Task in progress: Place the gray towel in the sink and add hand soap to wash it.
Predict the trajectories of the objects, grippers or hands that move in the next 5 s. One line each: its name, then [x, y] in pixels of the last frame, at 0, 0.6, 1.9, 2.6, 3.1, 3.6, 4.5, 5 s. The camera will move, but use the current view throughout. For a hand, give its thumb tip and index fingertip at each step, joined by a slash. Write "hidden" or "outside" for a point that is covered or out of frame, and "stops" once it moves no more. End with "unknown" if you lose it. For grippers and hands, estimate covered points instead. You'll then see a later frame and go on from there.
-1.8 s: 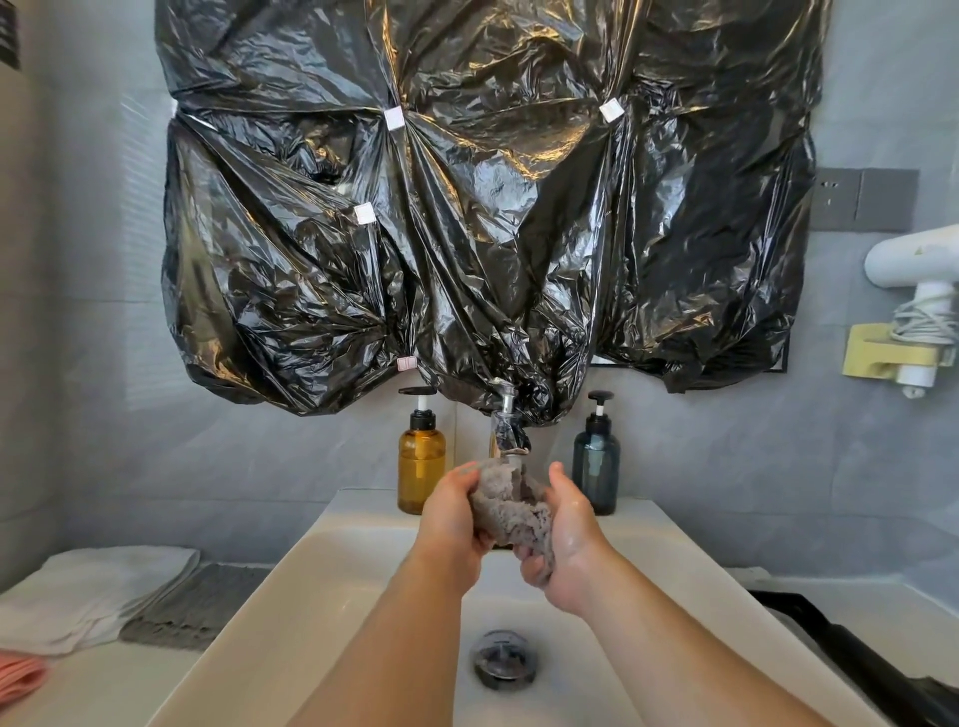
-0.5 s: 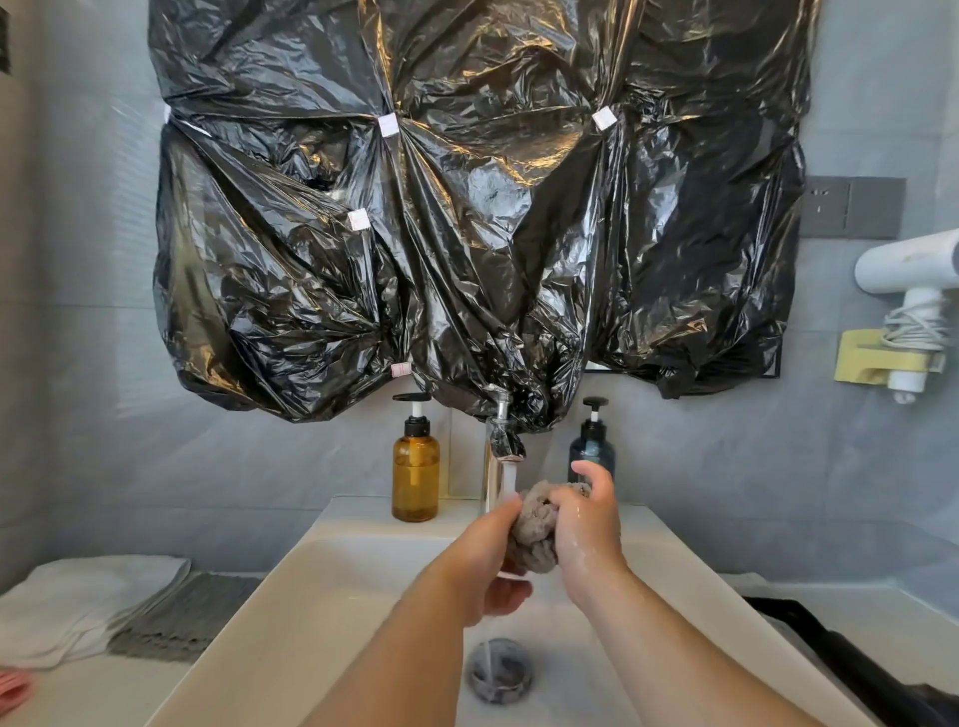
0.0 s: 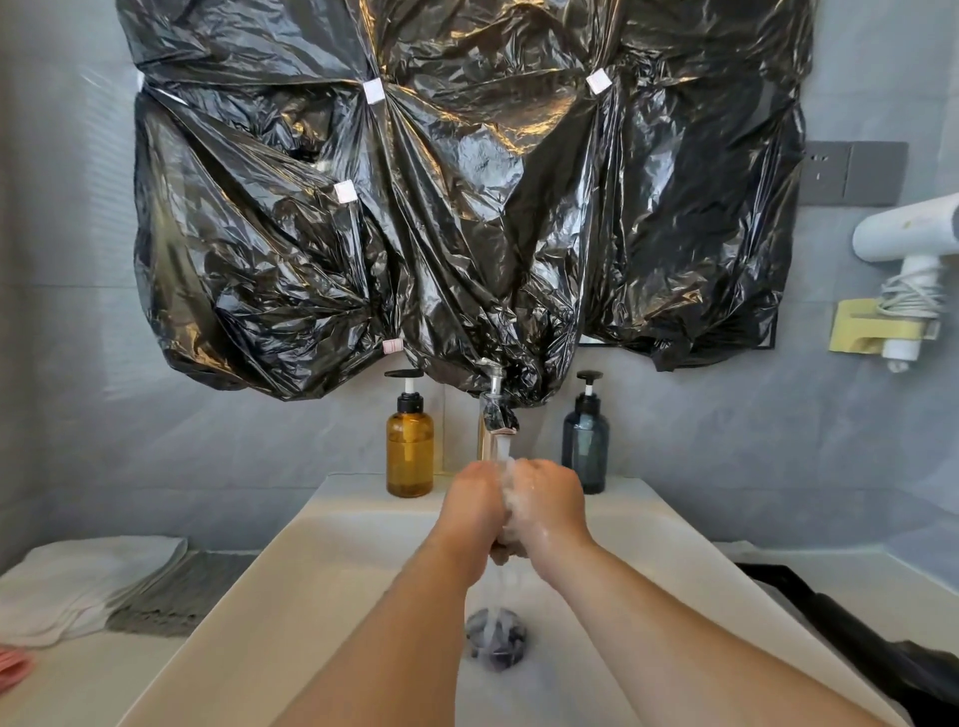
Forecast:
gray towel: [508, 519] [497, 486] [449, 505] [506, 504] [485, 487] [530, 507] [528, 514] [491, 510]
left hand: [497, 471]/[512, 480] [475, 445]/[504, 478] [402, 472]/[425, 477] [505, 474]/[523, 483] [450, 453]/[468, 459] [525, 486]/[527, 488] [537, 498]/[534, 498] [478, 467]/[498, 484]
right hand: [517, 475]/[506, 489] [509, 473]/[497, 481] [473, 496]/[446, 518] [528, 473]/[516, 483] [510, 466]/[484, 476] [549, 474]/[527, 494] [532, 480]/[514, 489] [513, 461]/[489, 476]

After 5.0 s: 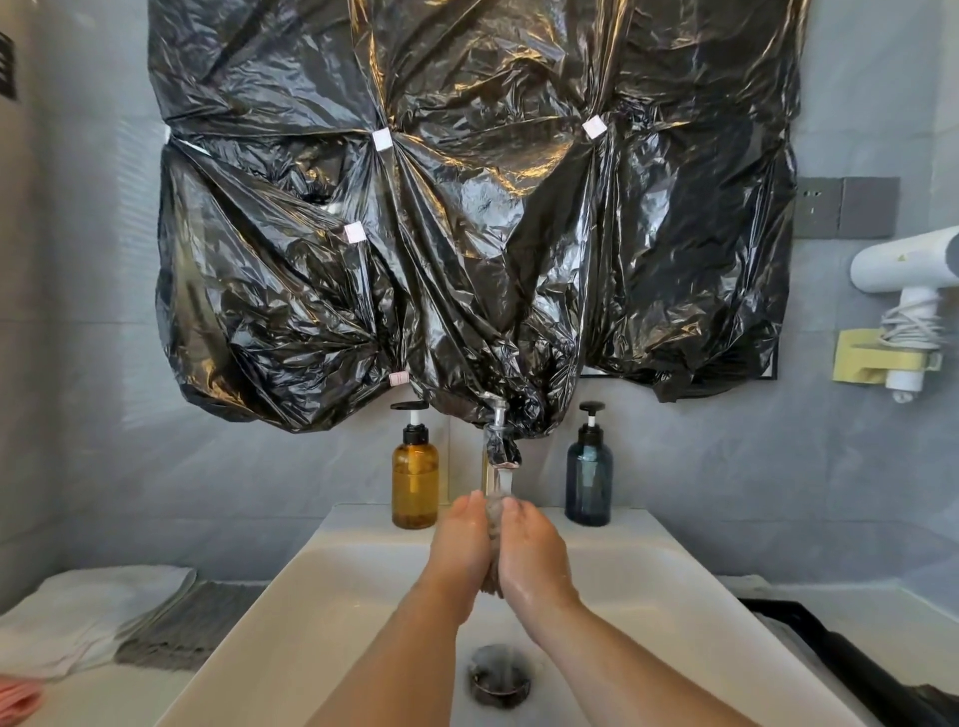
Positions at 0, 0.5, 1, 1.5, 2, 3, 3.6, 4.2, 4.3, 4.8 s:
gray towel: [493, 543] [512, 540] [508, 551] [500, 524] [502, 553] [522, 544] [503, 525] [522, 544] [515, 539] [505, 559]
left hand: [480, 500]/[500, 516] [493, 516]/[495, 514] [499, 513]/[510, 526] [472, 522]/[469, 499] [488, 518]/[500, 525] [517, 520]/[528, 537] [474, 490]/[492, 505] [500, 507]/[523, 523] [504, 501]/[510, 511] [526, 538]/[508, 513]
right hand: [514, 494]/[491, 508] [545, 526]/[524, 513] [520, 515]/[504, 532] [531, 524]/[515, 497] [515, 501]/[501, 515] [552, 506]/[537, 521] [527, 487]/[511, 506] [532, 513]/[508, 526] [531, 508]/[511, 516] [530, 505]/[510, 515]

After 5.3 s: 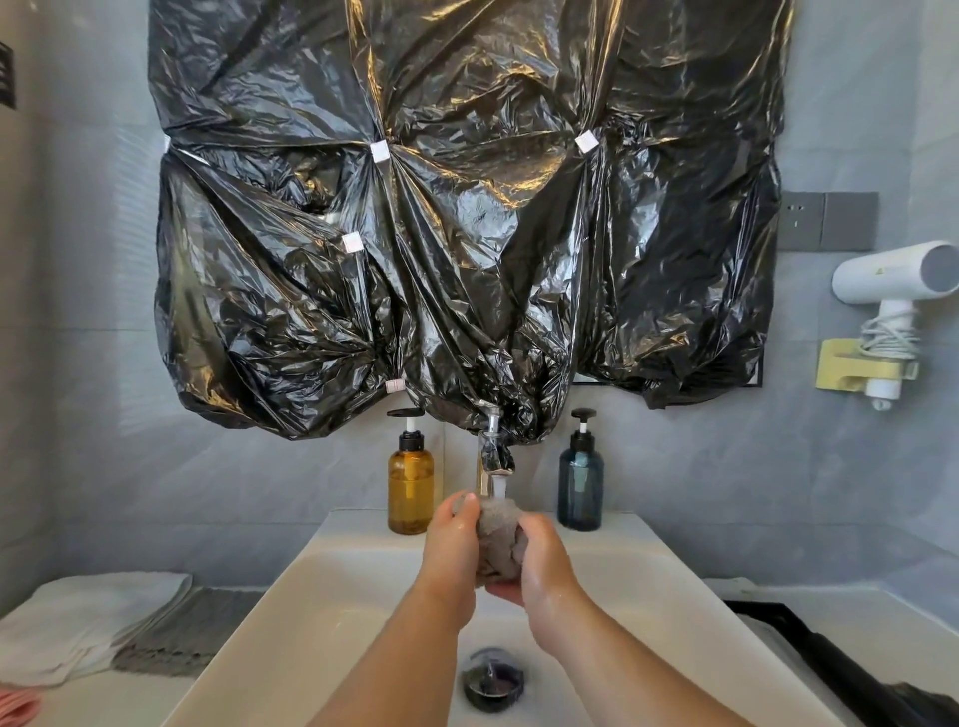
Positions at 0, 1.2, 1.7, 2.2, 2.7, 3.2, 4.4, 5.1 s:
gray towel: [499, 541] [493, 554] [515, 562] [506, 580] [488, 534] [512, 559] [453, 469] [482, 273]
left hand: [474, 494]/[487, 493] [486, 498]/[500, 517] [504, 518]/[511, 533] [483, 524]/[497, 541] [479, 516]/[483, 521] [495, 541]/[510, 540] [452, 448]/[462, 452] [482, 182]/[507, 191]
right hand: [518, 512]/[499, 518] [509, 504]/[483, 526] [527, 541]/[502, 557] [509, 533]/[486, 553] [501, 510]/[484, 532] [534, 542]/[510, 552] [473, 425]/[466, 437] [479, 346]/[488, 330]

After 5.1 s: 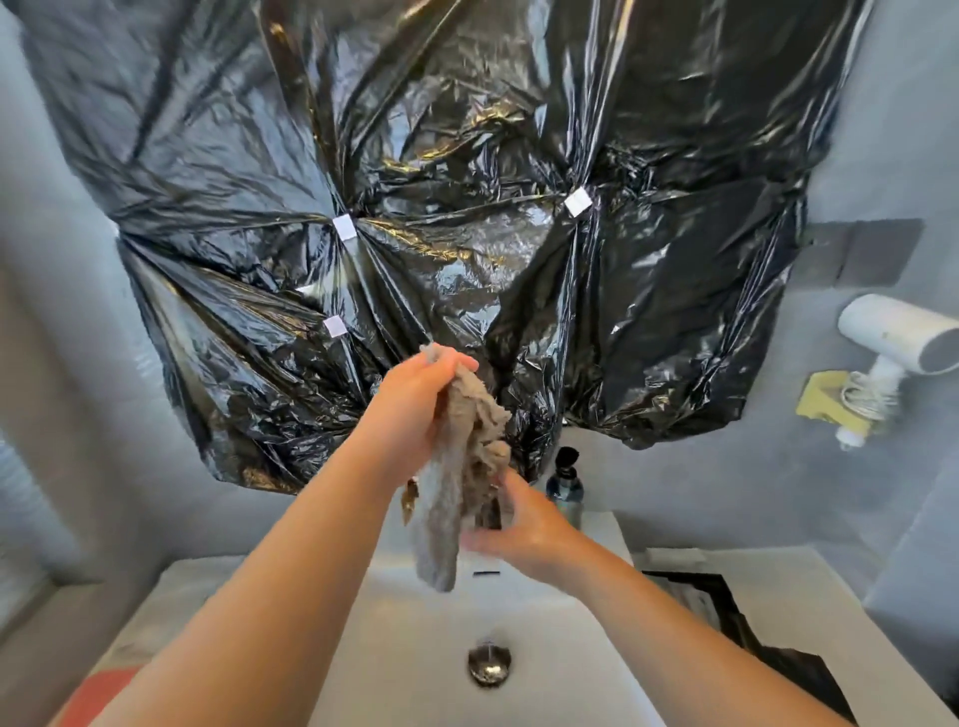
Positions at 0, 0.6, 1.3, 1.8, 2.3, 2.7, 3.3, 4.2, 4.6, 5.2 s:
gray towel: [457, 457] [492, 455] [447, 422] [459, 449] [432, 474] [424, 458] [420, 461] [446, 424] [440, 434] [427, 419]
left hand: [452, 358]/[478, 373] [369, 476]/[386, 450] [428, 449]/[435, 395] [445, 476]/[441, 439] [400, 491]/[432, 476] [382, 480]/[432, 474] [396, 483]/[408, 484] [420, 447]/[425, 422] [406, 449]/[421, 447] [396, 440]/[406, 450]
right hand: [457, 532]/[468, 476] [520, 421]/[500, 401] [454, 393]/[407, 422] [439, 420]/[411, 441] [425, 532]/[421, 499] [419, 517]/[421, 483] [433, 517]/[434, 496] [441, 468]/[443, 452] [448, 474]/[442, 462] [435, 455]/[429, 444]

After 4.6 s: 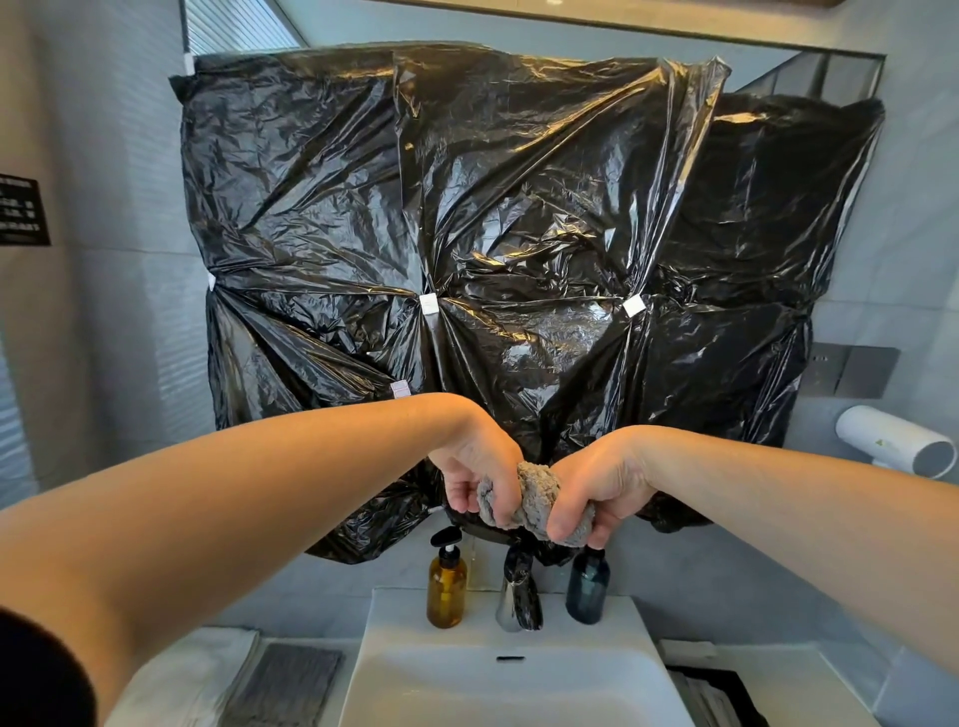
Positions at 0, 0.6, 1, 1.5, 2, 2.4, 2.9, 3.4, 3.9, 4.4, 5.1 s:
gray towel: [533, 502] [530, 487] [529, 499] [533, 496] [531, 499] [532, 480] [548, 592] [531, 614] [529, 566] [497, 496] [567, 549]
right hand: [551, 541]/[537, 530] [542, 521]/[525, 511] [550, 543]/[544, 523] [554, 536]/[539, 524] [552, 539]/[536, 526] [540, 517]/[521, 490] [555, 500]/[570, 552] [556, 583]/[575, 587] [532, 536]/[523, 532] [586, 565]/[554, 531] [600, 409]/[587, 422]

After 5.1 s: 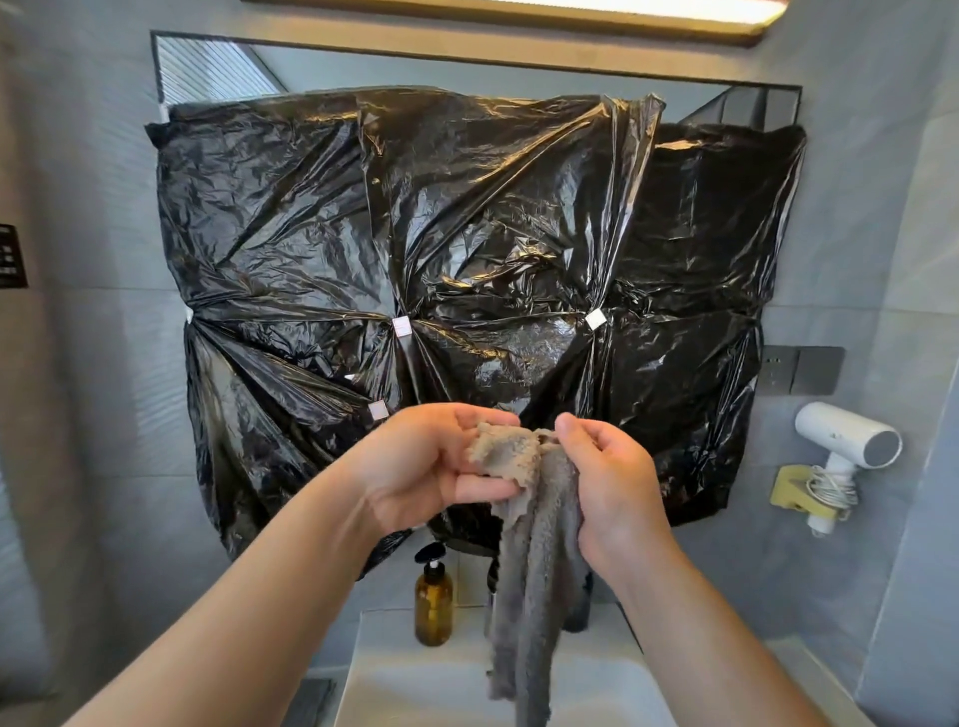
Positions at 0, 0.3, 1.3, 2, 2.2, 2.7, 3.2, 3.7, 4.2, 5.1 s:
gray towel: [530, 547] [527, 561] [476, 576] [472, 581] [468, 585] [479, 584] [510, 578] [482, 577] [524, 590] [562, 645]
left hand: [470, 476]/[518, 436] [495, 440]/[481, 464] [516, 462]/[483, 485] [492, 472]/[491, 488] [490, 470]/[486, 484] [493, 496]/[478, 495] [447, 503]/[435, 495] [477, 433]/[462, 412] [480, 553]/[501, 570] [473, 573]/[465, 523]
right hand: [557, 416]/[546, 429] [540, 451]/[534, 417] [519, 457]/[512, 450] [511, 484]/[493, 489] [505, 480]/[490, 494] [524, 464]/[523, 475] [551, 452]/[563, 449] [486, 568]/[455, 557] [527, 540]/[511, 513] [589, 554]/[602, 510]

